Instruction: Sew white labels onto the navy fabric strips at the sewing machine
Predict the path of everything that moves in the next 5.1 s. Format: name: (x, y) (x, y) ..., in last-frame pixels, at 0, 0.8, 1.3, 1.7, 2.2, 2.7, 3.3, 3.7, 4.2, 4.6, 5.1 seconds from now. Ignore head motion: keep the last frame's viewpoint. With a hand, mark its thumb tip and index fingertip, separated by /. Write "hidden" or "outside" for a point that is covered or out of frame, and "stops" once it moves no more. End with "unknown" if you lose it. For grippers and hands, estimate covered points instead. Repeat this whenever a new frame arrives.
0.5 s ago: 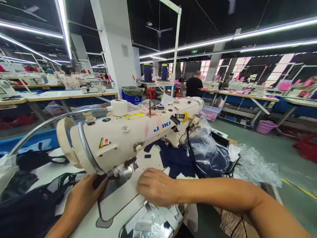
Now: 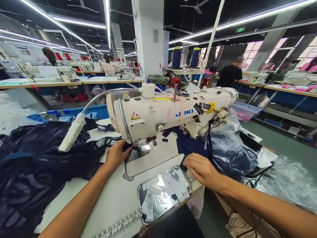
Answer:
navy fabric strip with white label: (127, 146) (126, 146) (124, 157) (114, 153) (109, 157) (90, 152) (99, 154) (105, 163) (105, 165) stops
left hand: (130, 148)/(128, 147) (126, 151)/(124, 145) (123, 163)/(121, 160) (110, 159)/(113, 164) (105, 157)/(108, 163) (89, 157)/(95, 157) (93, 163)/(95, 166) (90, 171)/(95, 178) (91, 171)/(94, 173) stops
right hand: (188, 167)/(183, 168) (158, 199)/(156, 199) (134, 158)/(135, 164) (130, 165)/(132, 171) (118, 156)/(119, 160) (131, 186)/(140, 186) (124, 179)/(126, 179) (97, 159)/(108, 164) (101, 162)/(109, 161) stops

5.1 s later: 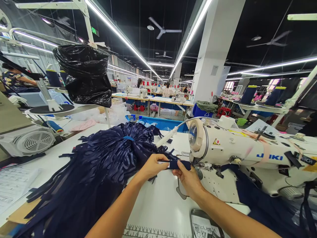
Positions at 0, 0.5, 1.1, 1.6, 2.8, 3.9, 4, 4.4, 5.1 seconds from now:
navy fabric strip with white label: (176, 165) (178, 166) (176, 168) (177, 154) (167, 147) (170, 148) (172, 150) (174, 152) (179, 163)
small thread snips: hidden hidden hidden hidden (224, 125) (226, 125) (228, 122) (226, 120) (239, 123)
left hand: (169, 165)/(170, 167) (171, 164)/(170, 167) (169, 154)/(168, 166) (172, 158)/(169, 162) (167, 153)/(167, 155) (167, 154)/(168, 157) (168, 156)/(169, 158) (169, 158)/(169, 160) (173, 166)/(172, 167)
right hand: (178, 161)/(177, 163) (180, 162)/(178, 164) (179, 163)/(178, 164) (179, 190)/(179, 188) (223, 128)/(220, 122) (220, 125)/(222, 120) (223, 121)/(226, 119) (224, 119)/(225, 119) (233, 126)/(234, 119)

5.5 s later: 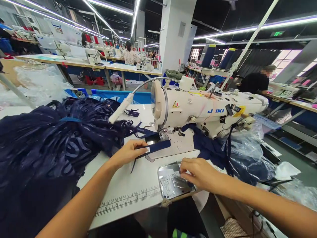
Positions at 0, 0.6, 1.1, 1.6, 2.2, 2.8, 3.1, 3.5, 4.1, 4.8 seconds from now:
navy fabric strip with white label: (158, 147) (162, 151) (154, 150) (151, 153) (152, 152) (156, 149) stops
small thread snips: (181, 108) (166, 134) (157, 151) (152, 150) (150, 152) (151, 155) (151, 155) (151, 155) (151, 155) hidden
left hand: (150, 150)/(149, 153) (150, 153)/(154, 151) (141, 164)/(149, 159) stops
right hand: (182, 175)/(184, 178) (179, 179)/(181, 182) (159, 153)/(160, 157) (154, 152)/(148, 150) (153, 152)/(147, 150) (154, 155)/(148, 151) (154, 155)/(148, 153) (157, 156)/(150, 158) (154, 155)/(148, 152) (158, 157)/(151, 156)

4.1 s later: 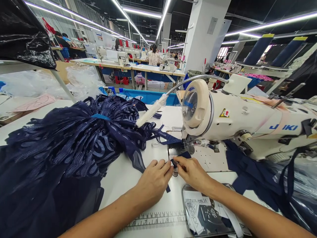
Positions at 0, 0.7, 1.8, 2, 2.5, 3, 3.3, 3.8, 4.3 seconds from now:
navy fabric strip with white label: (180, 158) (180, 159) (185, 174) (185, 166) (179, 156) (182, 154) (181, 154) (180, 154) (176, 151)
left hand: (164, 176)/(172, 169) (165, 175)/(173, 169) (171, 176)/(174, 177) (171, 171)/(171, 175) (176, 165)/(175, 171) (177, 169)/(178, 171) (178, 170)/(181, 171) (178, 171)/(179, 170) (176, 167)/(176, 166)
right hand: (179, 165)/(171, 159) (183, 169)/(174, 165) (196, 191)/(194, 195) (185, 178)/(178, 174) (181, 167)/(182, 172) (178, 168)/(181, 168) (180, 167)/(182, 166) (179, 167)/(182, 166) (178, 166)/(177, 168)

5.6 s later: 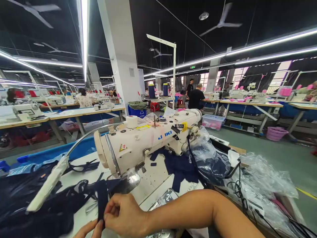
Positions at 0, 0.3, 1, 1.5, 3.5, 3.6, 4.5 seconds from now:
navy fabric strip with white label: (102, 200) (109, 203) (108, 218) (108, 218) (51, 225) (62, 225) (124, 222)
right hand: (104, 224)/(105, 221) (109, 229)/(109, 227) (110, 211)/(118, 210) (104, 232)/(115, 228) unknown

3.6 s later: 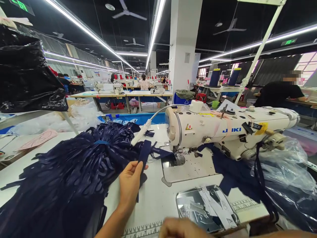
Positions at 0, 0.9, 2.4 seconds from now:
navy fabric strip with white label: (144, 156) (178, 179) (186, 168)
left hand: (143, 161)/(141, 165) (165, 184)/(171, 186) (180, 166)/(178, 167)
right hand: (163, 229)/(156, 224) (182, 163)/(176, 185) (190, 165)/(187, 165)

